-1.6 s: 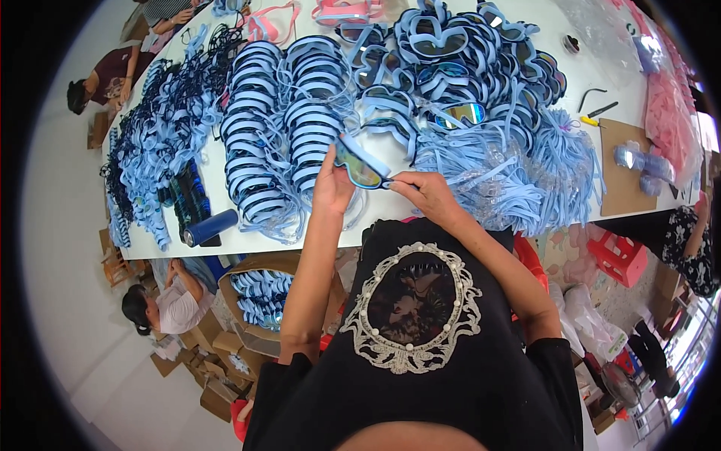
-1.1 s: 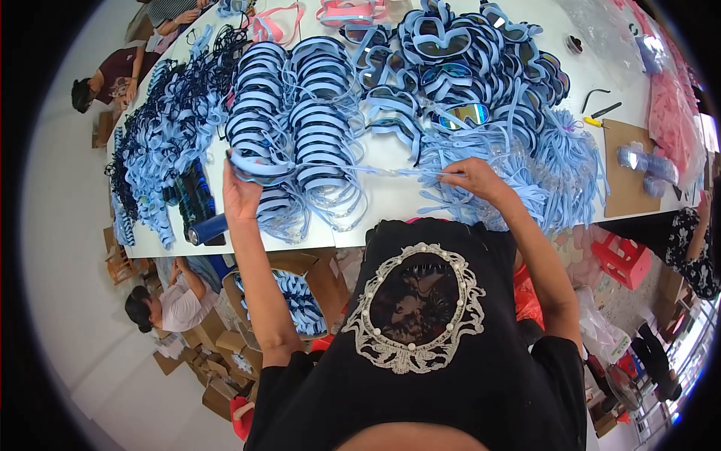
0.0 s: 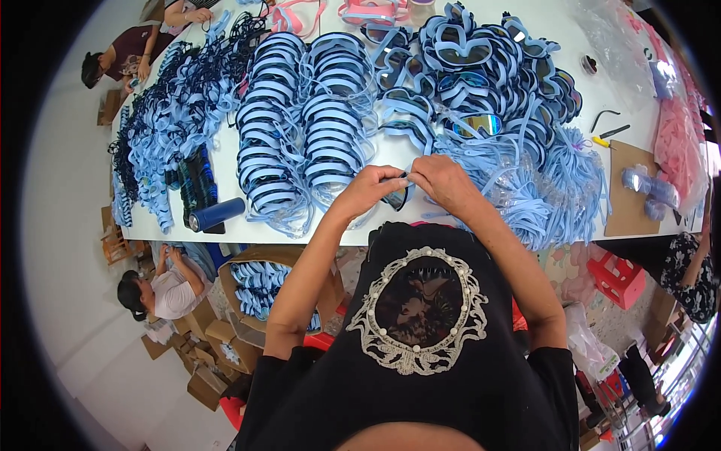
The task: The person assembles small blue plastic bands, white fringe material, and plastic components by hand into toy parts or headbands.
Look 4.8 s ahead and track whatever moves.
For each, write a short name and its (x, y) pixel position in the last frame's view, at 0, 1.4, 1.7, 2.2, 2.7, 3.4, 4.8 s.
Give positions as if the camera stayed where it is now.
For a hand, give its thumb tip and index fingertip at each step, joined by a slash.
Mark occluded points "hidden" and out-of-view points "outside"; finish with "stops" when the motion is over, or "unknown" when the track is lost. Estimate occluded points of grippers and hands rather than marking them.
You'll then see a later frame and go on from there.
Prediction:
blue swim goggles: (394, 192) (338, 68) (337, 74) stops
blue swim goggles: (406, 130) (406, 130) (406, 130) (407, 133) (406, 141) (409, 140) (437, 204)
light blue goggle strap: (410, 178) (359, 95) hidden hidden hidden hidden hidden
light blue goggle strap: hidden hidden hidden hidden hidden (447, 159) (454, 194)
left hand: (405, 184)/(408, 182) (321, 62)/(327, 53) (372, 91)/(381, 84) (424, 155)/(436, 139) (413, 163)/(425, 152) (403, 149)/(429, 139) (444, 196)/(450, 192)
right hand: (412, 175)/(421, 174) (465, 181)/(458, 177) (541, 118)/(538, 112) (497, 142)/(493, 133) (500, 197)/(499, 187) (445, 165)/(450, 156) (467, 190)/(456, 178)

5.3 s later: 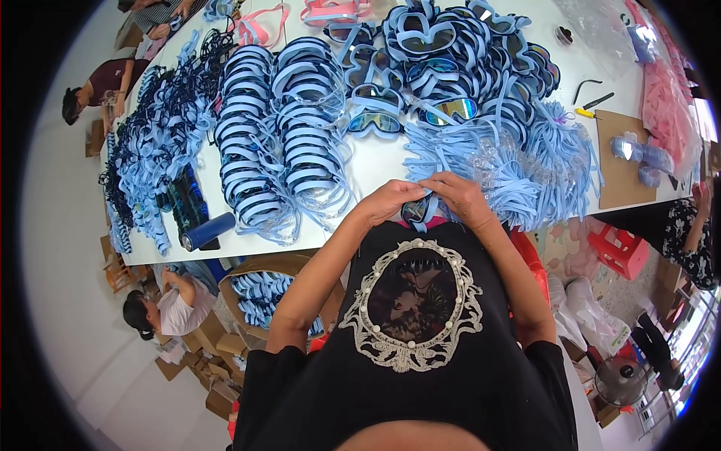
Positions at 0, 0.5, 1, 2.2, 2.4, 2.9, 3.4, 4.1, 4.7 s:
blue swim goggles: (418, 207) (413, 206) (397, 171) (283, 174) (325, 175) (409, 191) (405, 205) (390, 168) (299, 80)
light blue goggle strap: (430, 211) (418, 182) (417, 193) (403, 165) (436, 151) (430, 175) (419, 184) (417, 200) (322, 106)
left hand: (423, 188)/(430, 195) (422, 205)/(416, 209) (367, 158)/(388, 158) (249, 161)/(257, 156) (296, 164)/(305, 159) (415, 192)/(418, 182) (414, 193)/(414, 196) (397, 195)/(386, 156) (283, 84)/(277, 73)
right hand: (440, 191)/(426, 181) (418, 174)/(427, 180) (398, 212)/(399, 208) (493, 165)/(494, 160) (510, 137)/(505, 137) (431, 178)/(434, 173) (419, 186)/(428, 186) (417, 135)/(411, 156) (430, 169)/(422, 167)

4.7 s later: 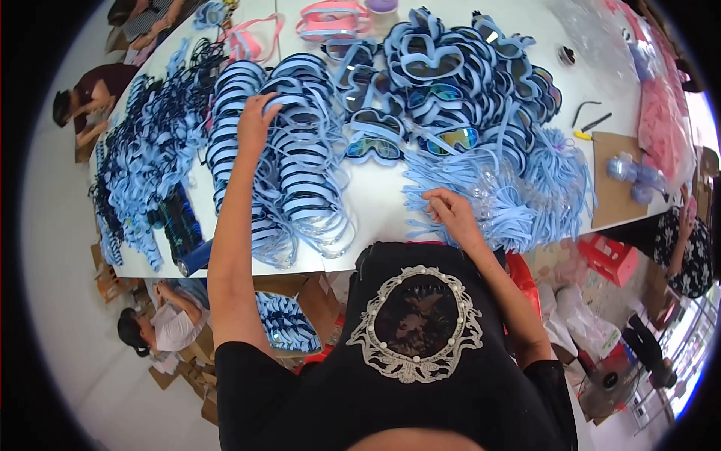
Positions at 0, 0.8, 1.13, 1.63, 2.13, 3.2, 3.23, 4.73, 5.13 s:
blue swim goggles: (451, 140) (456, 134) (457, 132) (443, 133) (431, 198) (416, 238) (416, 237) (277, 206) (357, 219)
light blue goggle strap: hidden hidden hidden (507, 137) (455, 192) (420, 211) (420, 210) (404, 194) (439, 184)
left hand: (280, 105)/(274, 93) (457, 144)/(466, 125) (461, 146)/(463, 118) (440, 143)/(441, 126) (431, 201)/(432, 187) (428, 230)/(420, 230) (427, 231)/(420, 231) (235, 194)/(244, 186) (353, 216)/(352, 211)
right hand: (432, 200)/(424, 198) (474, 143)/(473, 137) (501, 135)/(495, 131) (507, 107)/(510, 113) (452, 199)/(455, 192) (421, 198)/(432, 209) (421, 198)/(432, 209) (488, 194)/(486, 188) (492, 173)/(485, 174)

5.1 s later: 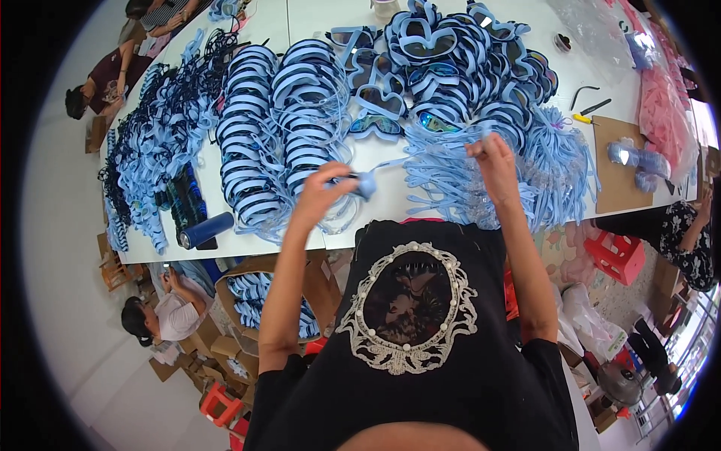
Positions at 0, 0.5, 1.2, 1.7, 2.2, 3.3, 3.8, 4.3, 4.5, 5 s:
blue swim goggles: (354, 184) (403, 172) (346, 174) (417, 183) (411, 185) (296, 92) (303, 91) stops
blue swim goggles: (380, 99) (380, 99) (380, 99) (380, 99) (380, 99) (380, 99) (380, 99) (381, 111) (385, 116) (358, 173)
light blue goggle strap: (434, 150) (437, 145) (462, 157) (441, 173) (427, 179) (322, 115) hidden hidden hidden hidden
left hand: (350, 181)/(350, 177) (411, 169)/(410, 168) (305, 159)/(317, 157) (424, 182)/(426, 170) (424, 186)/(418, 182) (290, 99)/(286, 87) (336, 112)/(347, 96) (391, 127)/(387, 109) (397, 124)/(400, 108) (365, 175)/(363, 165)
right hand: (486, 140)/(479, 141) (449, 153)/(442, 145) (546, 131)/(539, 131) (443, 179)/(447, 174) (430, 182)/(439, 181) (375, 160)/(370, 155) (410, 120)/(404, 107) (396, 105)/(396, 115) (422, 110)/(417, 115) (423, 168)/(425, 161)

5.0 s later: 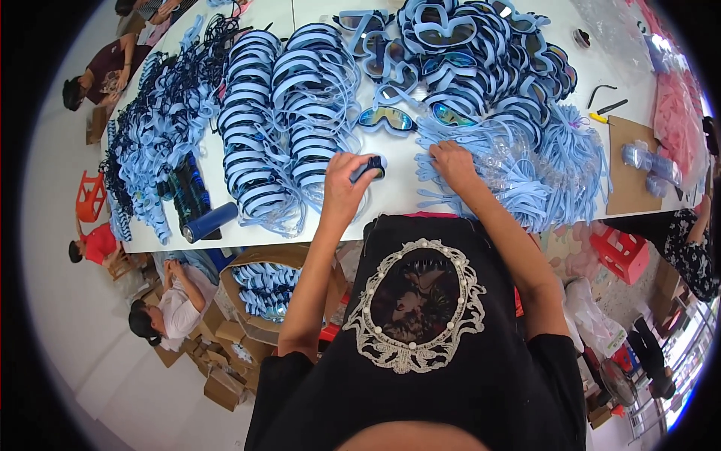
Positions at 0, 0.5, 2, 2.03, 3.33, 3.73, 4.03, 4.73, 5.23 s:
blue swim goggles: (367, 168) (397, 173) (420, 208) (419, 207) (247, 166) (342, 177) (396, 181) (411, 199) (390, 160)
light blue goggle strap: (434, 152) (445, 160) (426, 185) (426, 184) (385, 159) (430, 142) (416, 170) (422, 180) (417, 198)
left hand: (374, 171)/(373, 161) (403, 176)/(404, 166) (430, 200)/(425, 200) (430, 199)/(425, 200) (212, 154)/(221, 149) (330, 168)/(335, 159) (401, 181)/(405, 170) (422, 191)/(418, 190) (382, 183)/(379, 153)
right hand: (434, 160)/(435, 154) (444, 162)/(446, 156) (424, 167)/(432, 179) (425, 168)/(433, 180) (460, 163)/(457, 156) (489, 126)/(480, 127) (422, 170)/(423, 170) (416, 169)/(426, 180) (415, 141)/(407, 160)

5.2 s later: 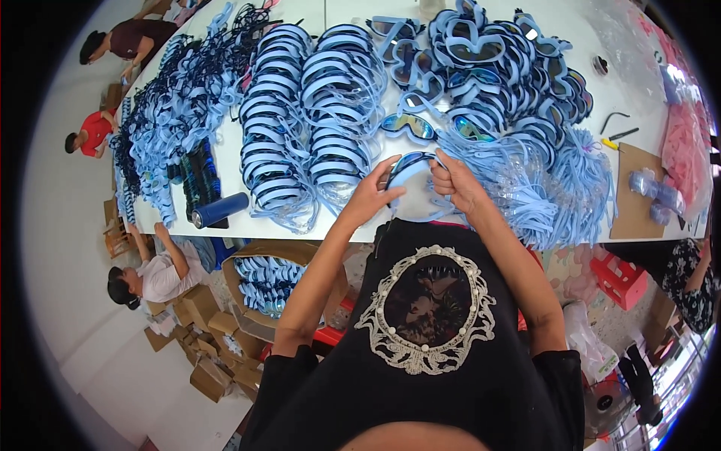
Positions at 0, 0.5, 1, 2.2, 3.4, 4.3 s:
blue swim goggles: (410, 166) (332, 98) (338, 96) stops
blue swim goggles: (408, 126) (408, 126) (414, 142) (437, 156) (452, 204) (394, 154)
light blue goggle strap: (434, 205) (356, 128) hidden hidden hidden hidden
light blue goggle strap: hidden hidden hidden (478, 159) (463, 202) (434, 185)
left hand: (402, 187)/(401, 158) (308, 105)/(311, 88) (407, 158)/(424, 128) (448, 164)/(450, 156) (459, 201)/(454, 200) (362, 121)/(376, 115)
right hand: (438, 151)/(428, 168) (427, 157)/(431, 142) (420, 156)/(427, 135) (484, 166)/(487, 158) (459, 195)/(463, 189) (429, 192)/(425, 178)

